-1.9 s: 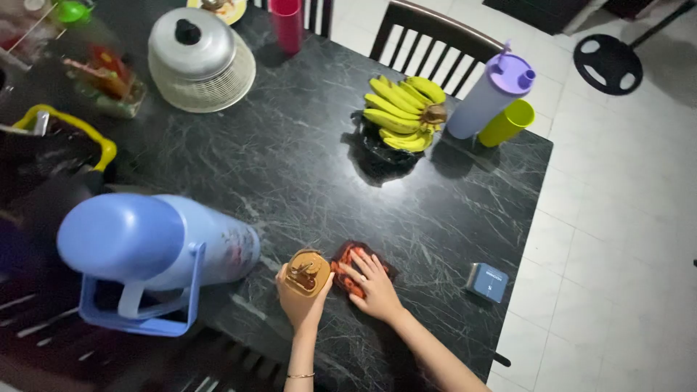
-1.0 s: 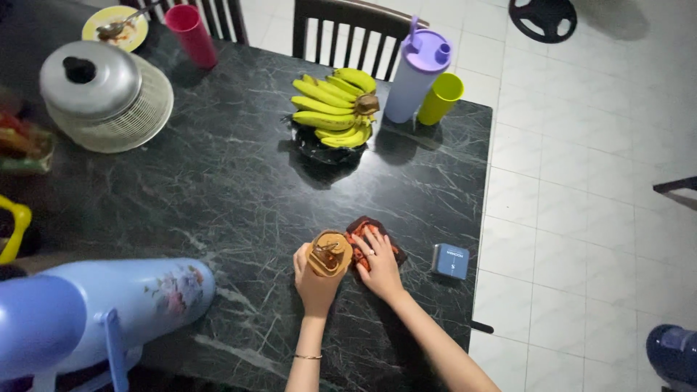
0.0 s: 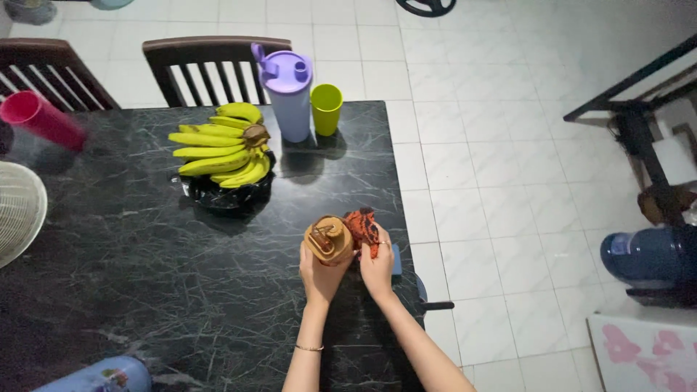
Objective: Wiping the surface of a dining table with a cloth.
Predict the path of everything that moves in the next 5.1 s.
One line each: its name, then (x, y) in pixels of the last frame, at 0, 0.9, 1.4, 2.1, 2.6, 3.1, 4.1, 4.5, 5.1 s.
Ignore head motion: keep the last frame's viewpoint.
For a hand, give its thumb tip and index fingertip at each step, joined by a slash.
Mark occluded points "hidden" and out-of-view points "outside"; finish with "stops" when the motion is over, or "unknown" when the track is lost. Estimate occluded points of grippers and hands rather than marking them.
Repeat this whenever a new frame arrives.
orange and black patterned cloth: (364, 230) (400, 201) (415, 207) (325, 266) (277, 329) (238, 313) (236, 299) (206, 348) outside
brown water bottle: (329, 242) (374, 191) (385, 194) stops
left hand: (352, 250)/(323, 229) (383, 208)/(362, 177) (384, 226)/(349, 183) (293, 282)/(269, 264) (258, 362)/(256, 338) (222, 340)/(210, 324) (230, 325)/(224, 309) (199, 376)/(188, 368) outside
right hand: (367, 241)/(370, 224) (394, 207)/(402, 194) (414, 218)/(425, 201) (336, 288)/(330, 256) (267, 374)/(255, 345) (234, 341)/(218, 322) (230, 330)/(218, 311) (207, 388)/(191, 371) outside

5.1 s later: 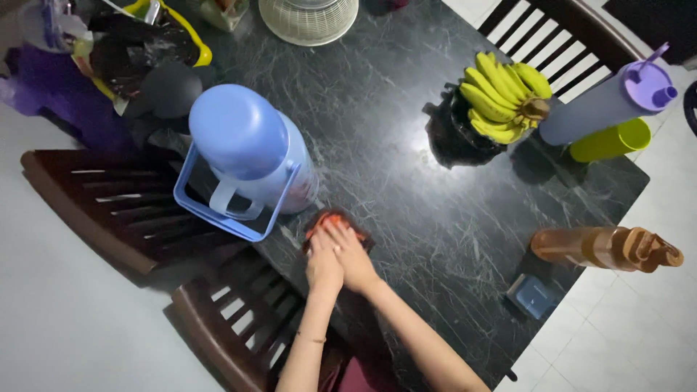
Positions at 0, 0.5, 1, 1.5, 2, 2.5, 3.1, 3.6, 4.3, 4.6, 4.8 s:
orange and black patterned cloth: (335, 233) (334, 219) (391, 211) (431, 215) (467, 170) (499, 166) (469, 226) (455, 254) (430, 265) (453, 252) (411, 253)
left hand: (338, 248)/(318, 227) (330, 230)/(318, 213) (382, 227)/(371, 207) (425, 239)/(420, 211) (456, 179)/(458, 159) (488, 177)/(493, 154) (458, 241)/(462, 217) (449, 274)/(452, 248) (425, 284)/(429, 257) (443, 265)/(445, 241) (405, 263)/(403, 242)
right hand: (326, 255)/(321, 228) (326, 241)/(322, 214) (379, 234)/(378, 210) (421, 236)/(422, 213) (454, 185)/(462, 165) (486, 179)/(494, 161) (457, 242)/(464, 223) (440, 274)/(449, 252) (421, 286)/(428, 260) (439, 272)/(446, 250) (403, 273)/(408, 250)

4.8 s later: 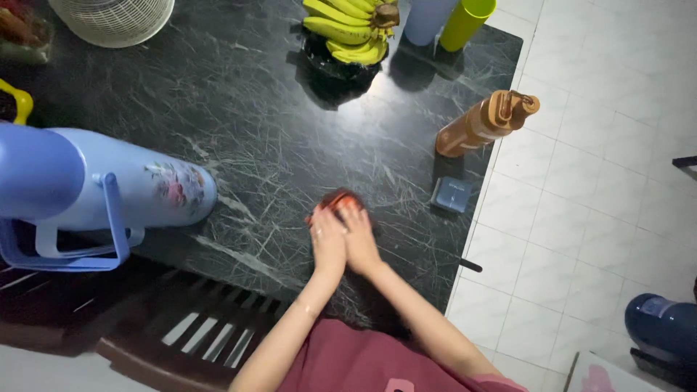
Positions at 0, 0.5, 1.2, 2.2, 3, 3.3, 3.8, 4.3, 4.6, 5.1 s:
orange and black patterned cloth: (338, 210) (379, 223) (425, 225) (357, 270) (358, 231) (369, 263) (331, 207) (296, 216) (278, 228) (258, 221)
left hand: (337, 222)/(328, 204) (377, 242)/(371, 219) (418, 237)/(417, 217) (359, 285)/(350, 268) (352, 253)/(345, 231) (360, 287)/(360, 261) (329, 230)/(319, 203) (293, 240)/(282, 217) (279, 245)/(265, 230) (262, 239)/(246, 219)
right hand: (336, 232)/(332, 208) (372, 251)/(373, 223) (414, 250)/(421, 224) (359, 300)/(350, 274) (355, 266)/(349, 239) (363, 297)/(362, 267) (327, 237)/(324, 210) (292, 248)/(284, 220) (275, 257)/(259, 231) (258, 248)/(242, 224)

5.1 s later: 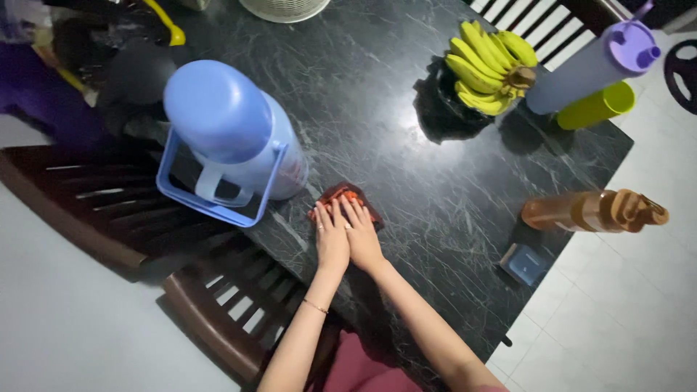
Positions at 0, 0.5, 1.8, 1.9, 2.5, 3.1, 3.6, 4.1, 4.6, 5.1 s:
orange and black patterned cloth: (345, 207) (311, 213) (328, 166) (346, 163) (484, 216) (555, 241) (590, 243) (499, 262) (362, 224) (273, 230)
large blue floral thermos: (239, 134) (239, 134) (285, 165) (301, 159) (460, 159) (528, 185) (517, 182) (525, 192) stops
left hand: (338, 224)/(332, 201) (301, 226)/(280, 213) (302, 217)/(242, 178) (317, 215)/(256, 170) (464, 209)/(432, 138) (535, 229)/(531, 161) (529, 232)/(512, 163) (472, 244)/(459, 215) (349, 231)/(345, 221) (266, 244)/(267, 239)
right hand: (338, 231)/(334, 204) (308, 233)/(300, 215) (324, 180)/(329, 145) (345, 178)/(348, 143) (506, 203)/(522, 172) (591, 233)/(607, 212) (580, 245)/(611, 232) (488, 258)/(520, 248) (353, 251)/(356, 223) (271, 275)/(260, 244)

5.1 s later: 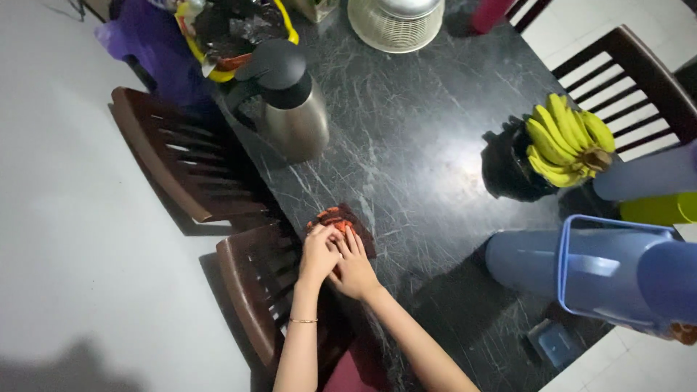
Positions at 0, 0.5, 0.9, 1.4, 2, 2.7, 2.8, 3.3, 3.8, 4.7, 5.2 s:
orange and black patterned cloth: (342, 229) (330, 226) (333, 231) (317, 197) (305, 175) (343, 249) (339, 227) (387, 168) (365, 169) (424, 170) (457, 194)
left hand: (331, 239)/(335, 235) (326, 233)/(330, 233) (333, 235)/(336, 239) (323, 203)/(320, 201) (328, 211)/(321, 199) (350, 246)/(343, 241) (346, 224)/(339, 218) (395, 170)/(393, 170) (366, 173)/(364, 163) (441, 162)/(443, 162) (458, 204)/(464, 197)
right hand: (327, 269)/(327, 237) (314, 263)/(312, 243) (322, 267)/(322, 245) (308, 226)/(302, 203) (298, 205)/(292, 182) (326, 278)/(323, 248) (324, 258)/(323, 226) (374, 183)/(383, 161) (350, 194)/(357, 173) (407, 186)/(416, 167) (437, 204)/(450, 191)

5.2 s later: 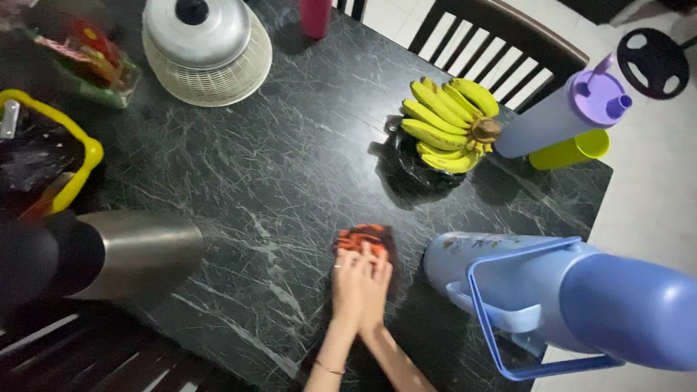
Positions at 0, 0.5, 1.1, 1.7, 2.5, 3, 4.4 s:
orange and black patterned cloth: (365, 249) (384, 202) (380, 215) (388, 259) (395, 238) (352, 270) (321, 265)
left hand: (369, 264)/(372, 252) (390, 204)/(393, 208) (384, 222)/(387, 217) (419, 287)/(406, 249) (417, 256)/(417, 233) (374, 277)/(369, 253) (345, 270)/(335, 248)
right hand: (350, 270)/(357, 246) (372, 223)/(382, 203) (362, 236)/(368, 210) (397, 311)/(416, 276) (399, 304)/(413, 280) (388, 270)/(394, 246) (351, 279)/(351, 250)

